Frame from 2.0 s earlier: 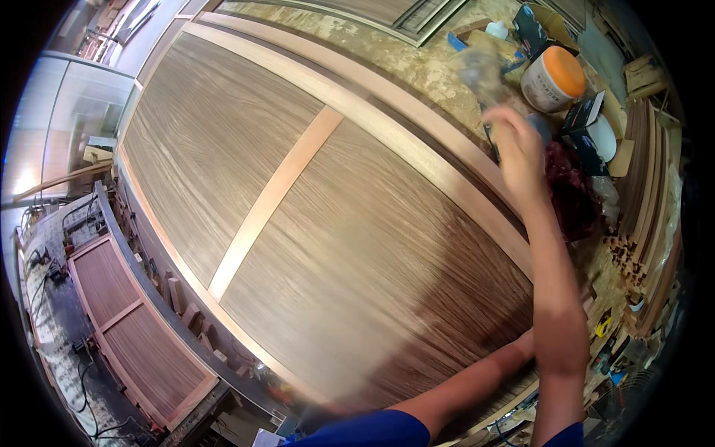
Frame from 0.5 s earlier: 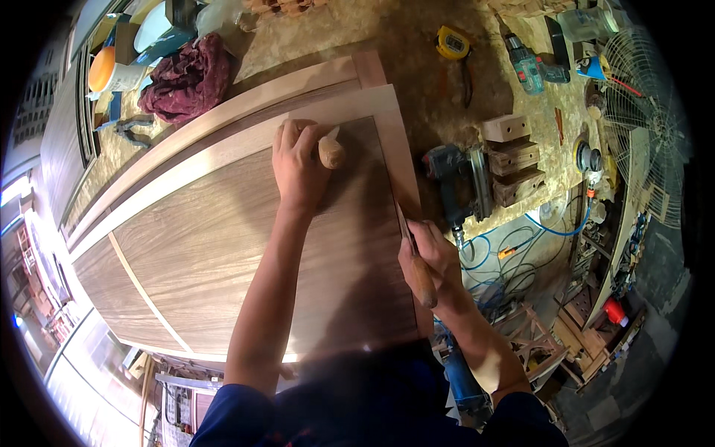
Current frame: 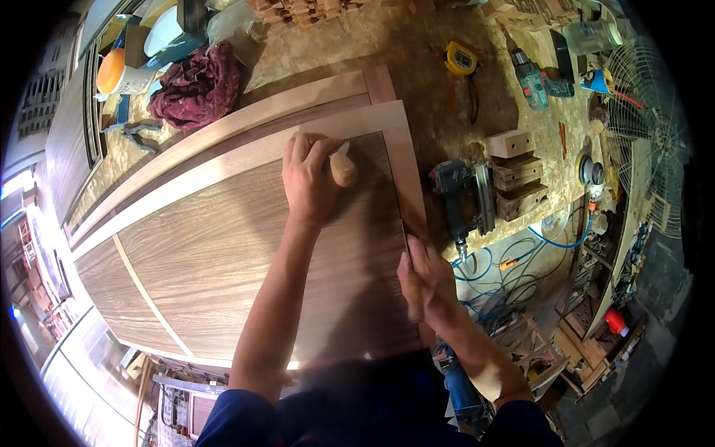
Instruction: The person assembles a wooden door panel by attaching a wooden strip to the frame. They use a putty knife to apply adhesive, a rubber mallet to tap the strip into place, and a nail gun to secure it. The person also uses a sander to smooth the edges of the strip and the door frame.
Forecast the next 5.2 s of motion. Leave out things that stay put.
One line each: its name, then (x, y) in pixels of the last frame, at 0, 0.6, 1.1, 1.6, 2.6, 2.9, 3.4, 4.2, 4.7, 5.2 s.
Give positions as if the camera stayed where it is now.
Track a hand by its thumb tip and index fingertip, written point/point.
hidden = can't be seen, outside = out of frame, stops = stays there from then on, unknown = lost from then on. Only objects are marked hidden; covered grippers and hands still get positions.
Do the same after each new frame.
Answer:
narrow putty knife with wooden handle: (342, 165) (339, 167) (342, 166) (343, 169) (411, 127) (405, 136) (347, 163) (336, 167) (342, 172) (356, 172)
wide putty knife with wooden handle: (411, 274) (398, 279) (400, 250) (391, 284) hidden hidden hidden (360, 288) (363, 264) (363, 264)
grey and red pneumatic nail gun: (461, 201) (461, 201) (461, 201) (461, 201) (461, 201) (461, 201) (461, 201) (461, 201) (460, 188) (428, 158)
left hand: (331, 158)/(337, 142) (330, 158)/(337, 142) (334, 155)/(337, 142) (333, 160)/(336, 144) (384, 134)/(379, 127) (380, 136)/(380, 128) (340, 155)/(341, 143) (340, 152)/(336, 144) (339, 157)/(337, 143) (341, 162)/(337, 146)
right hand: (398, 265)/(405, 247) (399, 275)/(402, 253) (397, 270)/(400, 251) (398, 266)/(402, 247) (447, 219)/(456, 198) (432, 227)/(446, 206) (391, 271)/(402, 246) (360, 295)/(363, 291) (455, 216)/(467, 198) (423, 185)/(424, 173)

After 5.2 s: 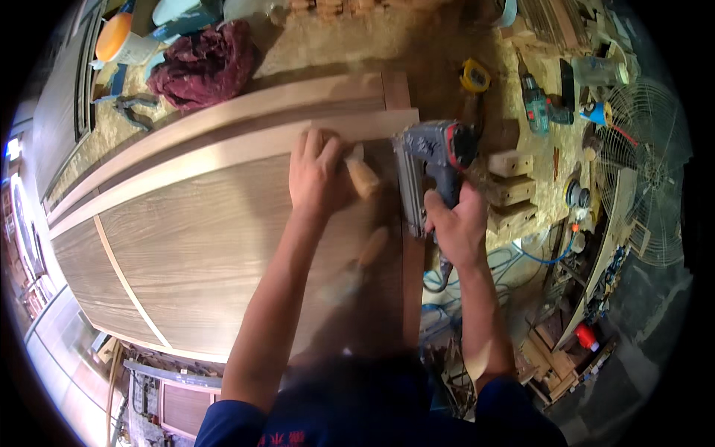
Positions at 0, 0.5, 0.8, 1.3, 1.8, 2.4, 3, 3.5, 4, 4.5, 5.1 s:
narrow putty knife with wooden handle: (360, 173) (304, 115) (303, 69) (303, 86) (358, 168) (370, 178) (374, 178) (374, 177) (316, 154) (241, 311) (221, 374)
grey and red pneumatic nail gun: (436, 168) (482, 307) (424, 367) (438, 372) (432, 170) (421, 167) (438, 181) (435, 184) (448, 250) (330, 328) (183, 347)
left hand: (345, 161)/(344, 144) (334, 123)/(318, 108) (331, 99)/(311, 78) (324, 101)/(306, 80) (347, 158)/(344, 144) (342, 160)/(348, 144) (345, 161)/(349, 145) (346, 159)/(349, 146) (337, 148)/(335, 144) (253, 308)/(247, 302) (214, 370)/(216, 363)
right hand: (429, 194)/(430, 181) (465, 329)/(470, 322) (415, 379)/(421, 375) (427, 379)/(429, 375) (425, 200)/(425, 192) (410, 194)/(412, 187) (427, 210)/(431, 195) (427, 217)/(429, 198) (438, 277)/(441, 266) (336, 357)/(340, 337) (192, 369)/(192, 347)

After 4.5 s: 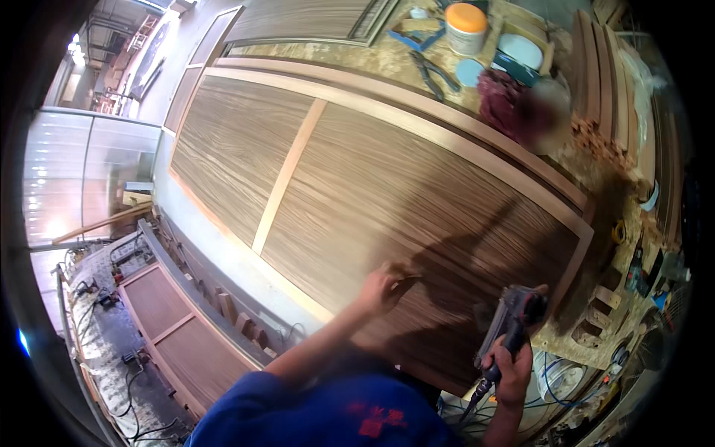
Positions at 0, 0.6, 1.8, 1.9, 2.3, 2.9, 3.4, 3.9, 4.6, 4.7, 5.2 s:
narrow putty knife with wooden handle: (400, 279) (310, 315) (284, 200) (285, 201) (277, 228) (265, 271) (265, 293) (286, 288) (295, 276) stops
grey and red pneumatic nail gun: (512, 322) (347, 264) (352, 146) (350, 133) (355, 129) (348, 171) (327, 268) (326, 298) (318, 304) (319, 304) (314, 300)
left hand: (414, 284)/(414, 277) (302, 306)/(312, 303) (296, 210)/(299, 204) (295, 210)/(299, 204) (294, 210)/(298, 203) (267, 260)/(278, 257) (268, 283)/(277, 277) (279, 283)/(283, 275) (291, 279)/(289, 271) stops
right hand: (499, 346)/(503, 336) (331, 288)/(353, 271) (336, 164)/(334, 171) (333, 148)/(334, 152) (334, 144)/(344, 141) (326, 187)/(335, 187) (309, 282)/(320, 275) (310, 312)/(327, 301) (307, 320)/(322, 304) (307, 321)/(323, 304) (303, 317)/(316, 303)

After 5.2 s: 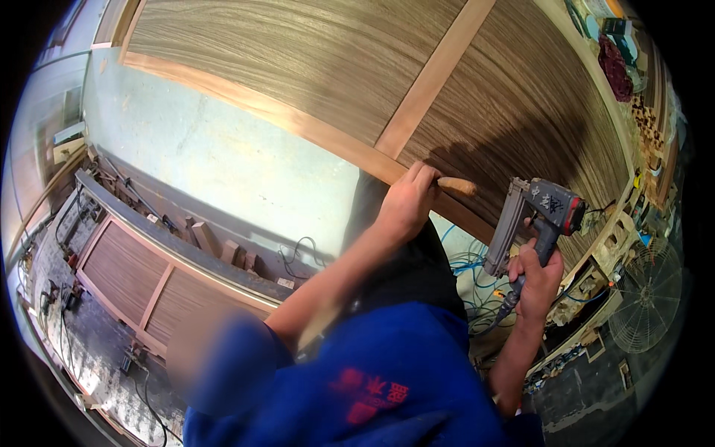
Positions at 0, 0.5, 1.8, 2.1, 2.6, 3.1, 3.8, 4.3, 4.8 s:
narrow putty knife with wooden handle: (450, 184) (451, 136) hidden hidden (420, 72) (392, 82) (449, 39) (443, 45) (428, 23)
grey and red pneumatic nail gun: (536, 221) (578, 90) outside outside (557, 15) (556, 225) (544, 265) (546, 250) (546, 256)
left hand: (439, 189)/(437, 179) (433, 132)/(439, 128) (437, 89)/(446, 86) (438, 88)/(447, 86) (434, 81)/(436, 73) (408, 91)/(400, 93) (459, 47)/(448, 44) (453, 49)/(443, 47) (446, 38)/(439, 41)
right hand: (526, 246)/(530, 224) (547, 130)/(547, 118) (528, 31)/(524, 31) (525, 29)/(522, 29) (544, 60)/(540, 58) (524, 259)/(525, 246) (516, 286)/(518, 273) (515, 275)/(516, 260) (515, 277)/(519, 262)

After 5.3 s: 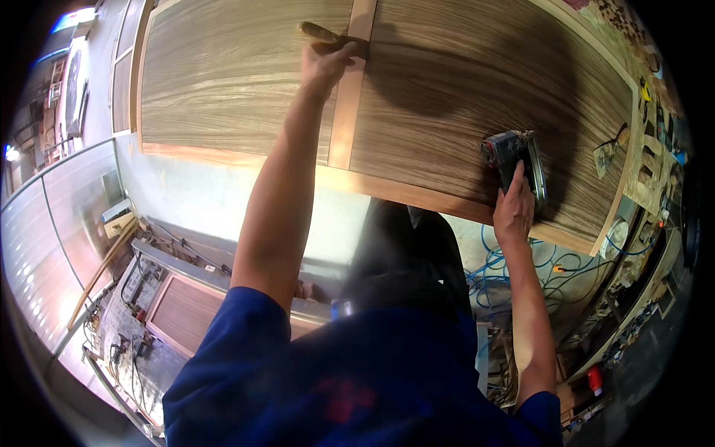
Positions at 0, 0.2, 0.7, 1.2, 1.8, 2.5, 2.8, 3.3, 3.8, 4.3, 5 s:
narrow putty knife with wooden handle: (330, 38) (319, 40) (327, 38) (349, 40) (302, 29) (336, 166) (299, 162) (244, 143) (229, 152) stops
wide putty knife with wooden handle: (610, 151) (610, 151) (574, 128) (366, 129) (346, 118) stops
grey and red pneumatic nail gun: (515, 165) (506, 165) (506, 165) (506, 165) (506, 165) (510, 177) (514, 244) (581, 288) (594, 265) (594, 264) (592, 270)
left hand: (358, 41)/(354, 46) (349, 45)/(346, 49) (351, 46)/(350, 48) (369, 50)/(365, 52) (320, 35)/(324, 39) (348, 160)/(342, 170) (300, 163)/(299, 156) (266, 135)/(256, 132) (254, 143)/(249, 140) stops
right hand: (503, 189)/(520, 162) (550, 155)/(557, 143) (585, 132)/(582, 136) (357, 135)/(363, 140) (432, 161)/(444, 164) (508, 203)/(517, 197) (507, 266)/(509, 272) (566, 303)/(570, 298) (582, 280)/(591, 268) (580, 280)/(591, 266) (578, 287)/(580, 284)

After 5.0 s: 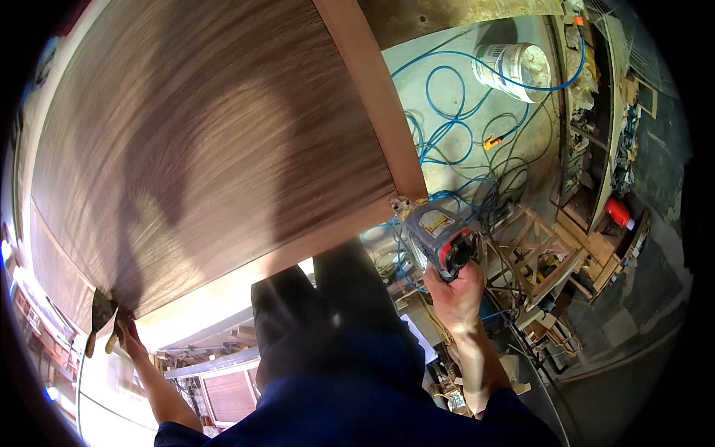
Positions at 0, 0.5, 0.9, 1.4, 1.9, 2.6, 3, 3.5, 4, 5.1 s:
narrow putty knife with wooden handle: (115, 334) (116, 335) (115, 337) (119, 338) (168, 352) (217, 348) (219, 347) (221, 347) (222, 346) (165, 326)
grey and red pneumatic nail gun: (437, 237) (432, 238) (435, 237) (453, 236) (190, 333) (136, 331) (133, 332) (143, 334) (145, 334) (196, 329)
left hand: (118, 320)/(118, 315) (119, 321)/(119, 316) (119, 322)/(119, 317) (124, 322)/(124, 316) (167, 342)/(170, 337) (219, 342)/(222, 338) (222, 341)/(225, 336) (223, 340)/(227, 335) (224, 339)/(229, 334) (178, 345)/(173, 340)
right hand: (431, 267)/(431, 262) (430, 268)/(431, 267) (434, 263)/(437, 255) (451, 265)/(459, 250) (223, 339)/(227, 335) (155, 333)/(150, 326) (155, 338)/(147, 328) (163, 341)/(158, 331) (166, 342)/(162, 334) (224, 342)/(218, 329)

